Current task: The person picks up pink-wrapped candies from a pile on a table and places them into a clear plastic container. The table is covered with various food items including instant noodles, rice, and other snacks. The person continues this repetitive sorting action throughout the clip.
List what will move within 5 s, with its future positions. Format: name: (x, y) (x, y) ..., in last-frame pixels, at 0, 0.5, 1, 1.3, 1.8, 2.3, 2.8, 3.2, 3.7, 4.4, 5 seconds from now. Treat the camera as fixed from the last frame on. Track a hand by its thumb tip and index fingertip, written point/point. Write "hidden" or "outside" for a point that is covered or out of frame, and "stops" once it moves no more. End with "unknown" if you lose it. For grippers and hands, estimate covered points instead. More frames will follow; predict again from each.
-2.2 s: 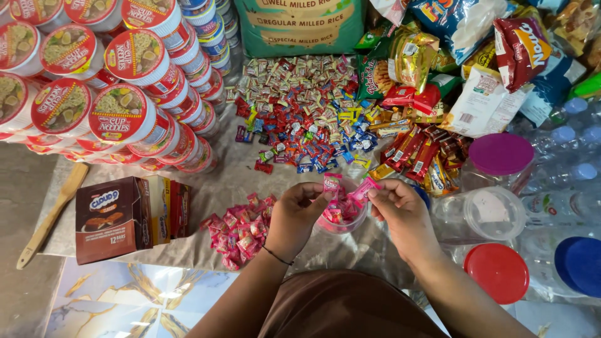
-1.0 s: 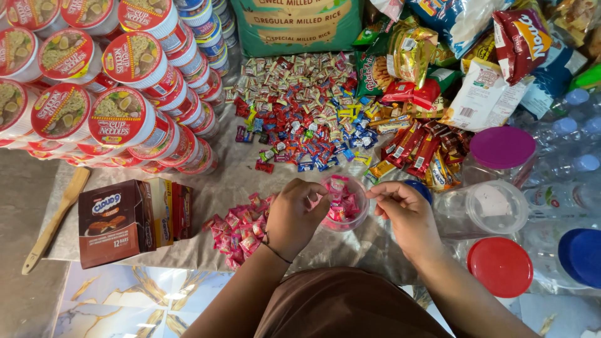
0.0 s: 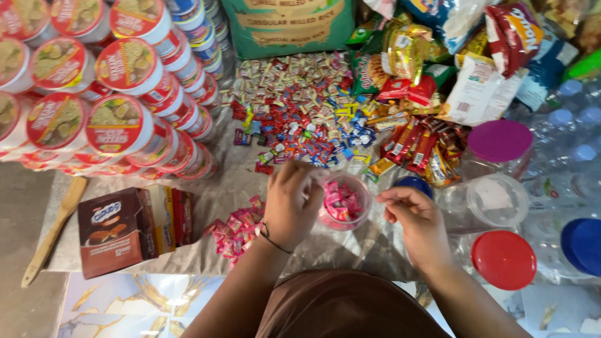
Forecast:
pink-wrapped candy: hidden hidden hidden (243, 210) (245, 201) (262, 187) (323, 175) (338, 180) (343, 184) (344, 187) hidden
pink-wrapped candy: hidden hidden hidden (265, 200) (271, 193) (290, 181) (357, 179) (376, 182) (372, 189) hidden hidden
left hand: (318, 186)/(324, 177) (220, 191)/(222, 178) (244, 223)/(231, 209) (245, 217)/(240, 205) (246, 200)/(244, 197) (259, 193)/(254, 195) (317, 185)/(314, 186) (332, 191)/(329, 190) (337, 195)/(333, 193) (335, 196)/(332, 195) (350, 191)/(345, 186)
right hand: (391, 202)/(385, 196) (296, 222)/(291, 212) (254, 216)/(265, 211) (258, 212)/(266, 205) (272, 194)/(273, 196) (297, 184)/(292, 180) (369, 189)/(366, 187) (389, 190)/(389, 187) (380, 194)/(382, 190) (381, 197)/(380, 193) (402, 197)/(401, 192)

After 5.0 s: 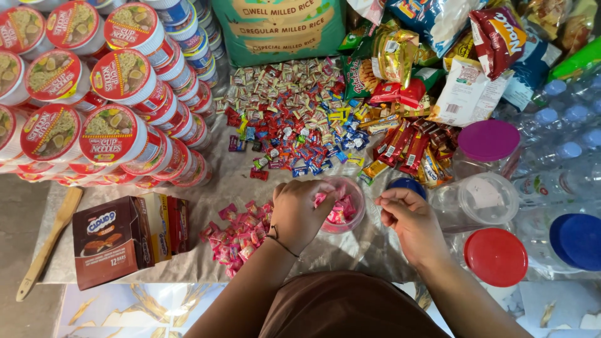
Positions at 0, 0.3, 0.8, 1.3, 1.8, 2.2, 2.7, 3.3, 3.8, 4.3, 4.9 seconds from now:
pink-wrapped candy: hidden hidden hidden hidden hidden (245, 209) (234, 183) (288, 179) (330, 185) (327, 183) (316, 201)
pink-wrapped candy: hidden hidden hidden hidden hidden (264, 203) (266, 175) (329, 180) (369, 187) (351, 194) hidden
left hand: (335, 197)/(330, 191) (333, 194)/(329, 190) (284, 182)/(288, 173) (232, 204)/(233, 193) (242, 212)/(244, 197) (243, 215)/(241, 204) (233, 193)/(237, 184) (282, 191)/(284, 184) (324, 195)/(325, 190) (322, 194)/(321, 189) (333, 202)/(326, 194)
right hand: (388, 201)/(387, 197) (392, 202)/(389, 198) (376, 211)/(373, 202) (253, 222)/(251, 213) (260, 212)/(266, 205) (267, 211)/(269, 206) (268, 176)/(274, 169) (341, 190)/(346, 179) (379, 194)/(383, 190) (367, 198)/(369, 193) (391, 199)/(393, 193)

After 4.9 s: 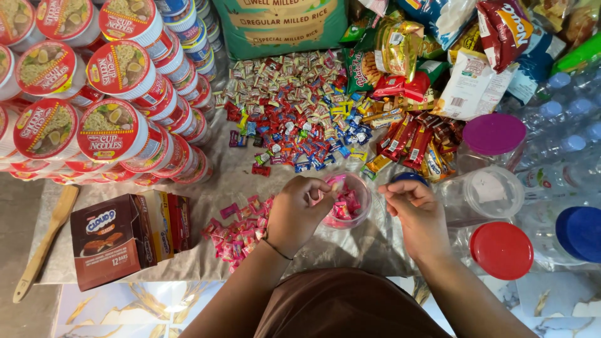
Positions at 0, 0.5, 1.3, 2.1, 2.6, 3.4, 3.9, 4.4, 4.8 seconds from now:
pink and purple wrapped candy: hidden hidden hidden (241, 202) (243, 199) (278, 184) (315, 182) (329, 184) (330, 186)
pink-wrapped candy: hidden hidden hidden (263, 194) (268, 188) (303, 184) (345, 184) (354, 197) hidden
left hand: (333, 199)/(326, 191) (346, 194)/(342, 191) (242, 192)/(247, 174) (234, 205)/(232, 196) (244, 206)/(239, 199) (273, 195)/(275, 187) (309, 192)/(311, 189) (323, 194)/(321, 193) (323, 195)/(322, 194)
right hand: (391, 194)/(393, 189) (407, 198)/(408, 194) (354, 207)/(354, 200) (265, 200)/(266, 186) (263, 196)/(268, 186) (313, 190)/(311, 184) (352, 191)/(353, 185) (365, 201)/(365, 193) (368, 199)/(366, 194)

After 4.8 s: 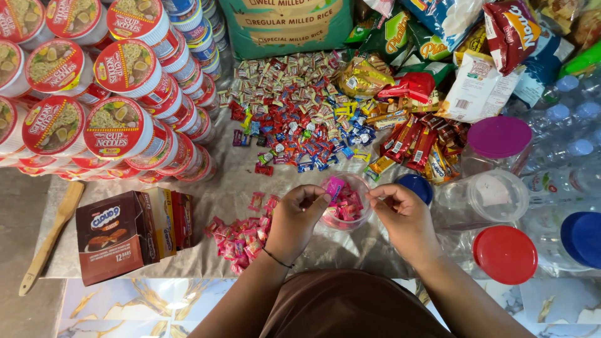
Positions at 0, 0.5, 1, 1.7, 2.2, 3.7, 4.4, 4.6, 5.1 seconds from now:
pink and purple wrapped candy: (334, 189) (350, 195) hidden hidden hidden hidden hidden hidden hidden
pink-wrapped candy: hidden hidden hidden hidden hidden (299, 177) (331, 180) (334, 183) (338, 188)
pink-wrapped candy: (255, 201) (255, 201) (255, 201) (255, 201) (263, 191) (338, 176) (358, 181) (361, 183) (365, 188)
left hand: (327, 198)/(326, 197) (340, 205)/(339, 199) (340, 200)/(340, 196) (219, 196)/(214, 191) (232, 218)/(228, 204) (294, 186)/(299, 180) (323, 189)/(322, 188) (324, 192)/(325, 190) (327, 196)/(328, 194)
right hand: (372, 202)/(371, 197) (378, 204)/(375, 198) (381, 206)/(377, 202) (311, 211)/(307, 202) (264, 193)/(264, 184) (342, 187)/(340, 182) (367, 191)/(367, 187) (370, 193)/(371, 189) (372, 198)/(374, 193)

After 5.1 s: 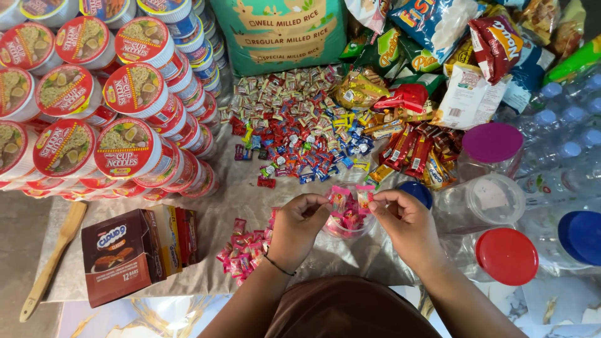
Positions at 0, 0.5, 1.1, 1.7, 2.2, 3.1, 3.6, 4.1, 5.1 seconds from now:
pink-wrapped candy: hidden hidden hidden hidden hidden hidden (235, 234) (232, 220) (332, 191)
pink-wrapped candy: hidden hidden hidden hidden hidden hidden (244, 215) (254, 201) (370, 187)
left hand: (328, 207)/(329, 206) (329, 206)/(331, 204) (345, 208)/(344, 203) (339, 200)/(342, 195) (249, 193)/(250, 187) (238, 238)/(229, 232) (239, 239)/(234, 231) (235, 225)/(233, 220) (330, 203)/(330, 203)
right hand: (373, 208)/(373, 203) (380, 212)/(376, 201) (389, 212)/(384, 203) (392, 217)/(388, 208) (318, 239)/(311, 232) (251, 219)/(241, 217) (258, 217)/(246, 210) (251, 209)/(255, 199) (379, 200)/(375, 200)

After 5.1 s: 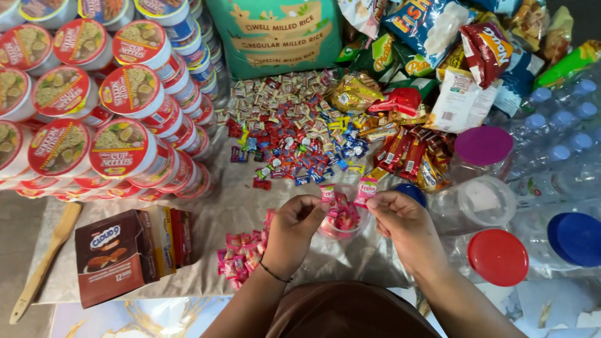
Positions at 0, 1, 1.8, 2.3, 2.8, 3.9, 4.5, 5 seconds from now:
pink-wrapped candy: hidden hidden hidden hidden hidden (272, 210) (265, 203) (262, 197)
left hand: (325, 208)/(326, 207) (330, 207)/(331, 207) (330, 207)/(327, 206) (338, 206)/(336, 203) (290, 198)/(296, 186) (274, 222)/(270, 209) (269, 208)/(265, 200) (262, 203)/(265, 197)
right hand: (374, 205)/(370, 204) (372, 203)/(367, 203) (381, 206)/(373, 203) (387, 207)/(378, 204) (373, 235)/(364, 233) (287, 226)/(285, 214) (285, 219)/(289, 216) (293, 215)/(291, 211)

